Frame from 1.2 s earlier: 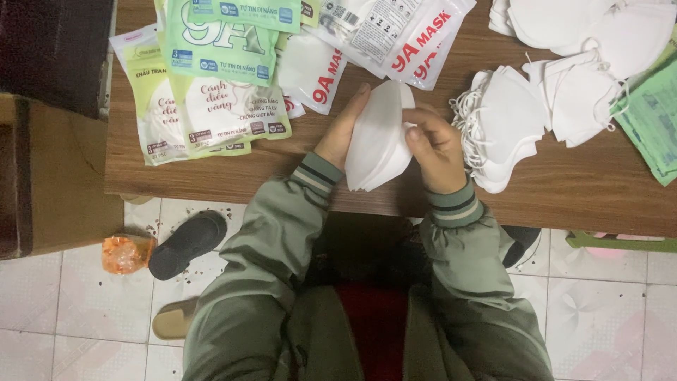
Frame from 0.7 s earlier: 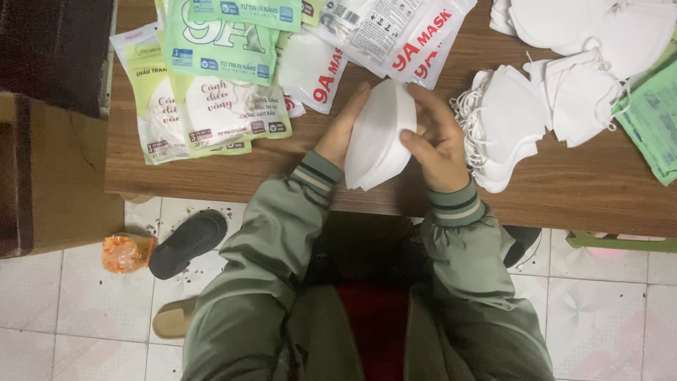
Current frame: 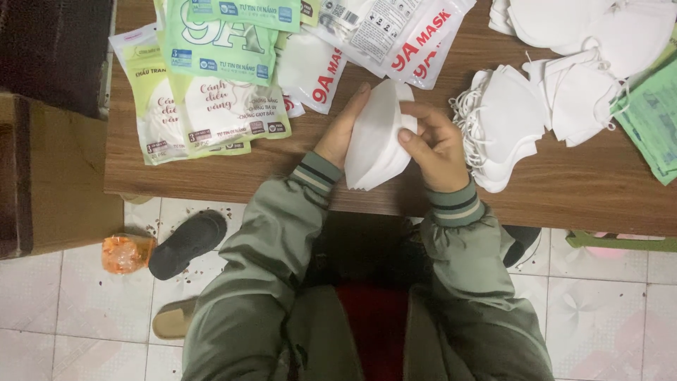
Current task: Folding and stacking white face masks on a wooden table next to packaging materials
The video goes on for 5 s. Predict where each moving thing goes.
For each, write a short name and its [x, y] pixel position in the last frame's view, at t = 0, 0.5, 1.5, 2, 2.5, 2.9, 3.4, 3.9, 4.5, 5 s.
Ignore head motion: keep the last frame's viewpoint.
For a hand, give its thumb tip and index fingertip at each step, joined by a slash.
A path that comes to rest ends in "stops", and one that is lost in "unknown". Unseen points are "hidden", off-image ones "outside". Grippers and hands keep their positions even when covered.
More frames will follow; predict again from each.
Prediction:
stack of white folded face masks: [379, 135] [380, 137] [381, 139] [390, 146] [403, 130] [361, 98] [336, 89] [282, 72] [251, 68] [322, 90]
green plastic mask pouch: [655, 122] [655, 122] [655, 122] [655, 122] [655, 122] [655, 122] outside outside [431, 118] [340, 173]
left hand: [379, 88]/[400, 91] [380, 92]/[396, 92] [387, 89]/[402, 92] [398, 112]/[379, 111] [406, 129]/[402, 122] [372, 108]/[365, 98] [342, 99]/[340, 89] [287, 82]/[299, 105] [256, 79]/[268, 107] [316, 89]/[319, 93]
right hand: [403, 132]/[403, 109] [396, 134]/[396, 115] [409, 127]/[407, 110] [394, 139]/[409, 109] [430, 136]/[457, 114] [572, 139]/[570, 138] [639, 148]/[651, 142] outside [411, 152]/[429, 103] [360, 165]/[355, 116]

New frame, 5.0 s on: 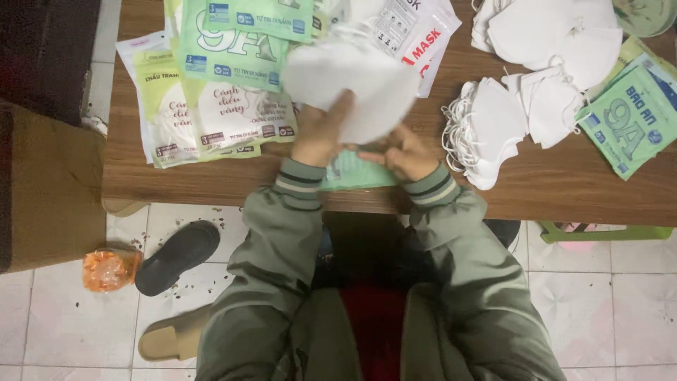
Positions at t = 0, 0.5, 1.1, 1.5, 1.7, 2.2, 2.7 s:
stack of white folded face masks: [351, 87] [409, 106] [461, 99] [449, 101] [436, 104] [426, 118] [414, 135]
green plastic mask pouch: [358, 167] [345, 140] [349, 132] [346, 130] [336, 139] [339, 119] [339, 116]
left hand: [349, 85]/[345, 90] [397, 141]/[392, 130] [406, 154]/[397, 125] [382, 160]/[392, 132] [376, 157]/[379, 130] [367, 115]/[367, 99] [375, 130]/[380, 104]
right hand: [382, 158]/[372, 114] [410, 115]/[428, 105] [463, 111]/[476, 97] [457, 114]/[462, 106] [444, 119]/[453, 101] [437, 130]/[441, 115] [422, 143]/[427, 135]

